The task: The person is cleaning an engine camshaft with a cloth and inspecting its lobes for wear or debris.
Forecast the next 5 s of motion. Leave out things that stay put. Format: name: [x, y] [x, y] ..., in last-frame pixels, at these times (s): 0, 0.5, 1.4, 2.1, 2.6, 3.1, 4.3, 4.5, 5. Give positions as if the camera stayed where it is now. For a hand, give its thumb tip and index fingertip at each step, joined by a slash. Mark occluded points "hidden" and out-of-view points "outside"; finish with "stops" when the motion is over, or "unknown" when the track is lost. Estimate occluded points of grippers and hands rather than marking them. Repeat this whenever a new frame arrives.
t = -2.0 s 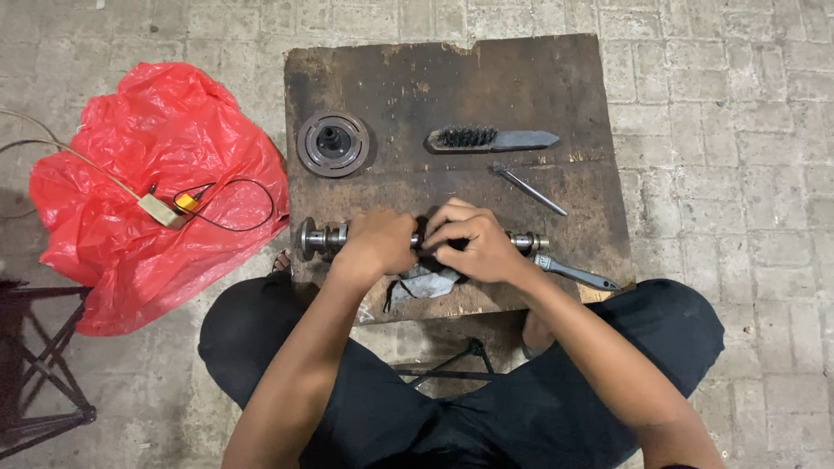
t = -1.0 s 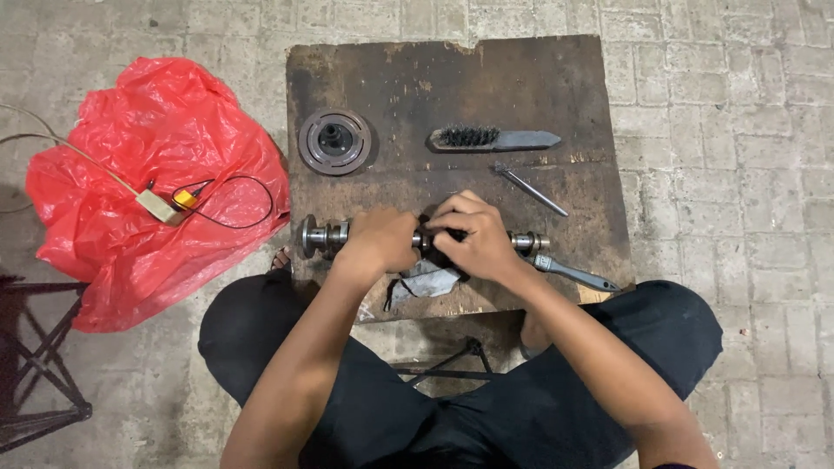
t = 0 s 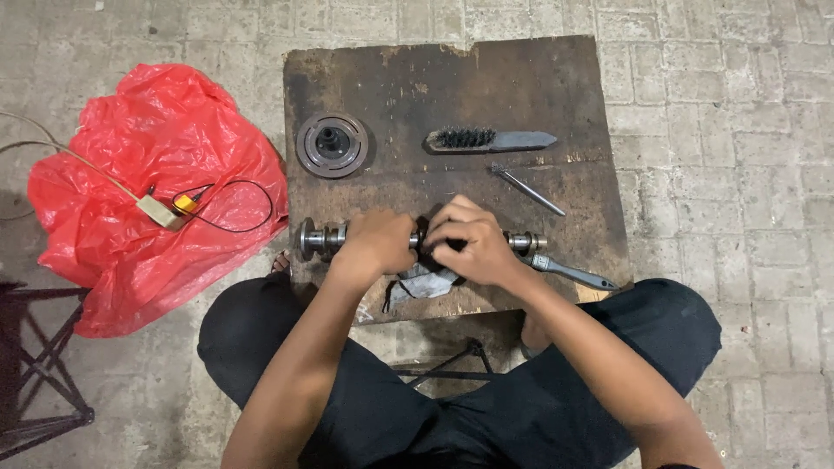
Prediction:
small dark abrasive cloth: [437, 238] [456, 210] [423, 252] stops
right hand: [434, 241]/[429, 247] [455, 204]/[441, 196] [425, 252]/[431, 252] [425, 247]/[423, 243] stops

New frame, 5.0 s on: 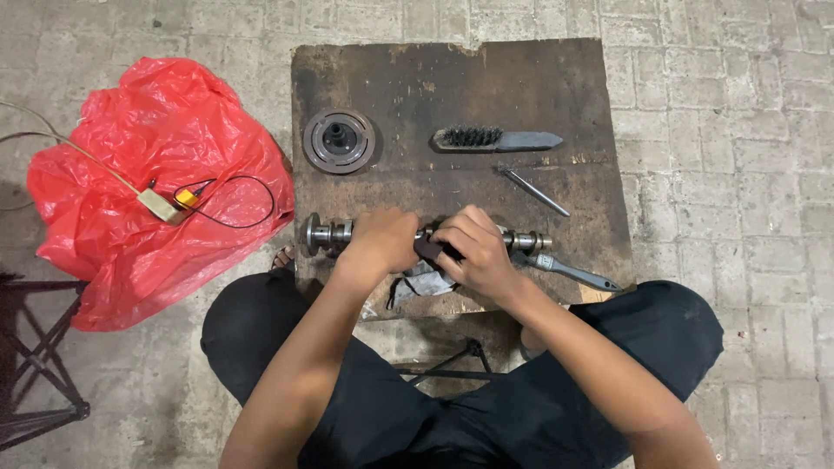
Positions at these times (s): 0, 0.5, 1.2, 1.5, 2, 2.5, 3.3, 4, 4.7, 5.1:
right hand: [429, 242]/[432, 237] [429, 239]/[429, 234] [426, 238]/[428, 232] [425, 238]/[430, 234] [427, 237]/[431, 234] [427, 249]/[440, 250] [443, 233]/[433, 233] [441, 230]/[431, 233] [441, 235]/[434, 238] [440, 242]/[432, 248]

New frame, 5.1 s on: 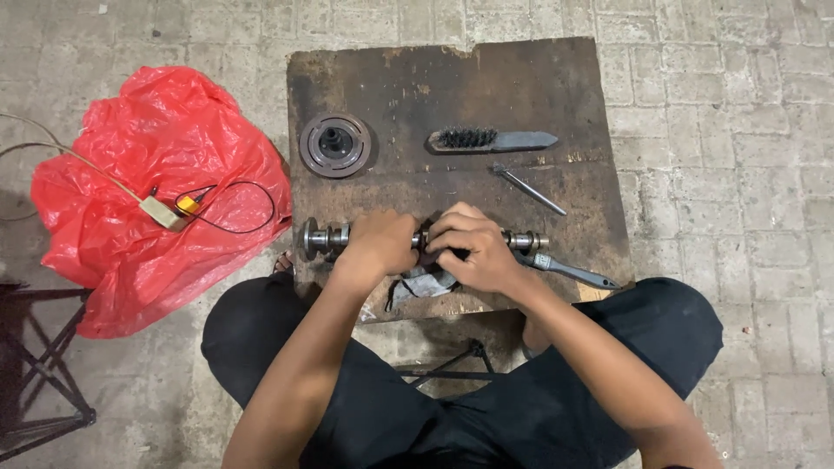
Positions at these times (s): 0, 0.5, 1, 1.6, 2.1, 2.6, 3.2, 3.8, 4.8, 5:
right hand: [436, 246]/[428, 252] [435, 238]/[424, 241] [437, 243]/[423, 243] [439, 242]/[424, 240] [439, 235]/[431, 236] [443, 240]/[435, 232] [428, 240]/[434, 229] [421, 241]/[418, 233] [421, 249]/[421, 239] [425, 235]/[425, 227]

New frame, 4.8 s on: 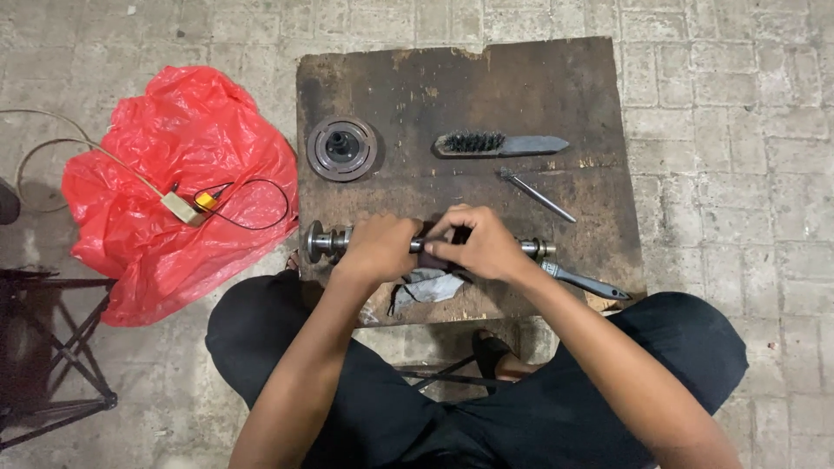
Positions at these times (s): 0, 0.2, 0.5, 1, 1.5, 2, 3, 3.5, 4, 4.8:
small dark abrasive cloth: [437, 245] [432, 238] [430, 239] [427, 233] [424, 235] [433, 235] [436, 235] [434, 241] [465, 201] [449, 247]
left hand: [409, 255]/[408, 243] [411, 263]/[414, 237] [406, 265]/[416, 213] [404, 265]/[418, 206] [408, 261]/[422, 209] [414, 266]/[427, 225] [414, 264]/[424, 217] [413, 267]/[421, 217] [422, 272]/[420, 222] [418, 264]/[424, 241]
right hand: [427, 249]/[428, 239] [432, 235]/[433, 227] [420, 246]/[418, 239] [422, 233]/[421, 232] [415, 244]/[418, 231] [426, 248]/[438, 240] [429, 244]/[432, 237] [422, 256]/[429, 246] [462, 194]/[461, 188] [441, 248]/[438, 245]

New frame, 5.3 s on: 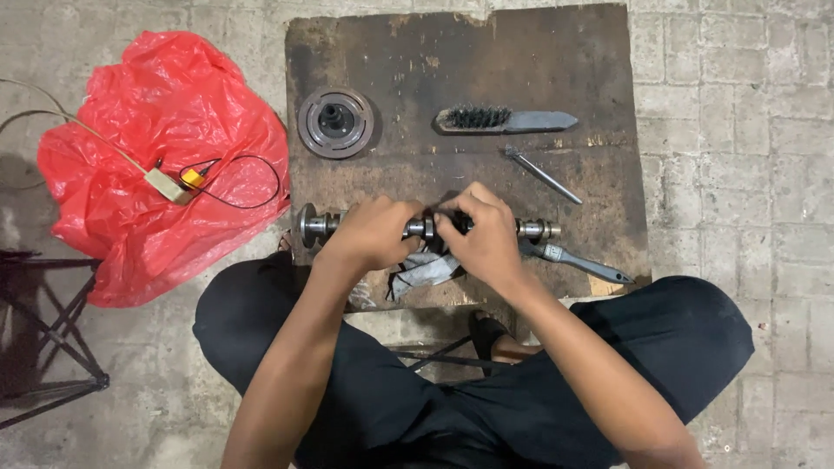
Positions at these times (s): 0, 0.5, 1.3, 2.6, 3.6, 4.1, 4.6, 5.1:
small dark abrasive cloth: [451, 220] [450, 217] [467, 195] [468, 202] [447, 221] [441, 221] [443, 209] [441, 212]
right hand: [442, 218]/[442, 215] [441, 216]/[439, 215] [453, 195]/[453, 189] [463, 197]/[460, 190] [439, 227]/[436, 218] [436, 220]/[432, 212] [440, 211]/[434, 205] [433, 215]/[432, 208]

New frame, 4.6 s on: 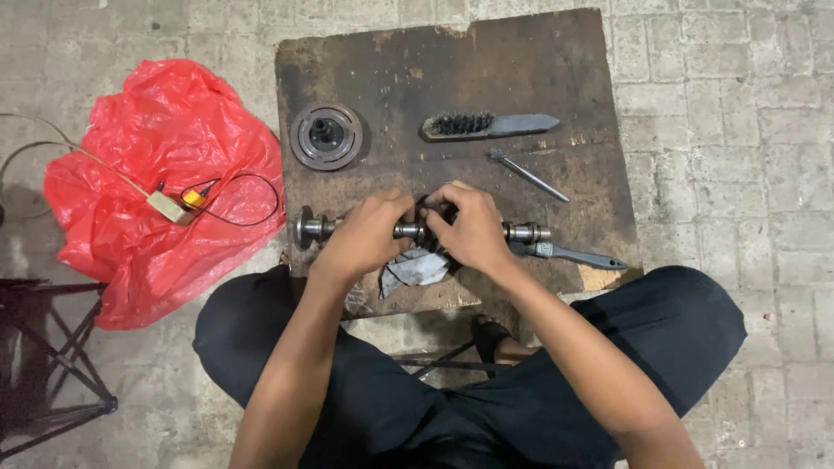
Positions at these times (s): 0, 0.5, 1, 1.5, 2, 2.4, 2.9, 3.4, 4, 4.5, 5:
small dark abrasive cloth: [435, 214] [434, 218] [433, 221] [432, 222] [435, 210] [460, 200] [440, 219] [438, 216] [436, 210] [437, 220] [438, 217]
right hand: [432, 216]/[426, 210] [426, 220]/[425, 213] [423, 225]/[423, 218] [424, 230]/[426, 223] [429, 203]/[429, 201] [454, 197]/[446, 193] [436, 235]/[428, 220] [434, 226]/[429, 216] [433, 217]/[429, 208] [431, 231]/[431, 221] [435, 219]/[432, 215]

